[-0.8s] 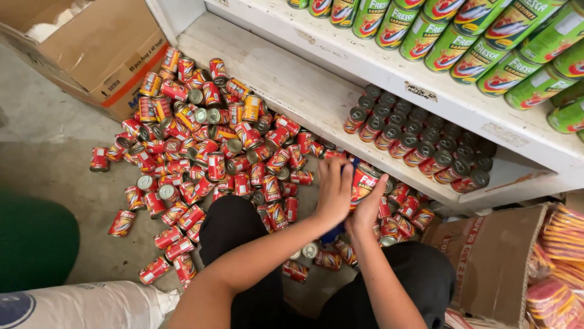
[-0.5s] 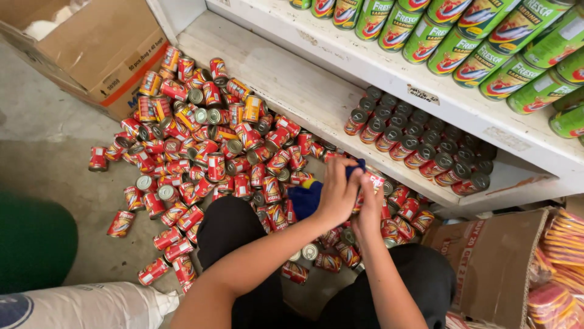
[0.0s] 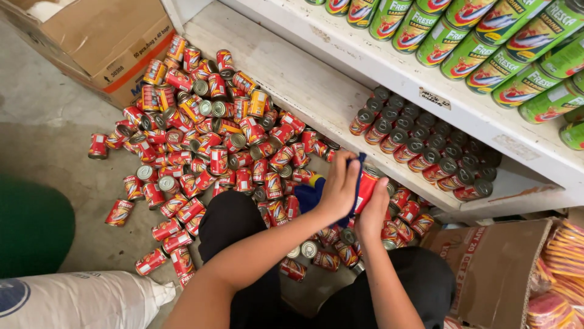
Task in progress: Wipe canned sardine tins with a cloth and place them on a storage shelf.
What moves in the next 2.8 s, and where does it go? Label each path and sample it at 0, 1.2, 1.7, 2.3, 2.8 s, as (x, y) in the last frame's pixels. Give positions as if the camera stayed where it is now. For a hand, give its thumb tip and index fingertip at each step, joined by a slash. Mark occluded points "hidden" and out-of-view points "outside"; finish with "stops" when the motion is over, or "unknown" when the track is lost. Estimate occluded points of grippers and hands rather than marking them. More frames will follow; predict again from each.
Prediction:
blue and yellow cloth: (315, 196) (337, 217) (327, 226) (324, 221) (320, 204)
red sardine tin: (367, 189) (367, 182) (369, 199) (368, 192) (373, 178)
left hand: (358, 162)/(359, 160) (363, 152)/(366, 148) (367, 180)/(370, 189) (366, 201)/(365, 195) (346, 166)/(347, 161)
right hand: (389, 181)/(369, 188) (352, 194)/(373, 166) (333, 199)/(369, 179) (351, 184)/(370, 173) (370, 178)/(383, 165)

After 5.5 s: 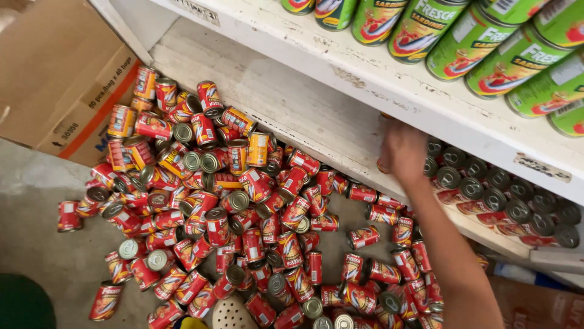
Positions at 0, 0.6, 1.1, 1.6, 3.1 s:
blue and yellow cloth: hidden outside outside outside (399, 315)
red sardine tin: (385, 137) (415, 135) stops
red sardine tin: (364, 238) (351, 237) (422, 290) (426, 290) (467, 306)
right hand: (370, 165)/(365, 155) (349, 251)/(354, 230) (445, 266)/(386, 259) (451, 260)/(412, 248) (429, 298)/(450, 261)

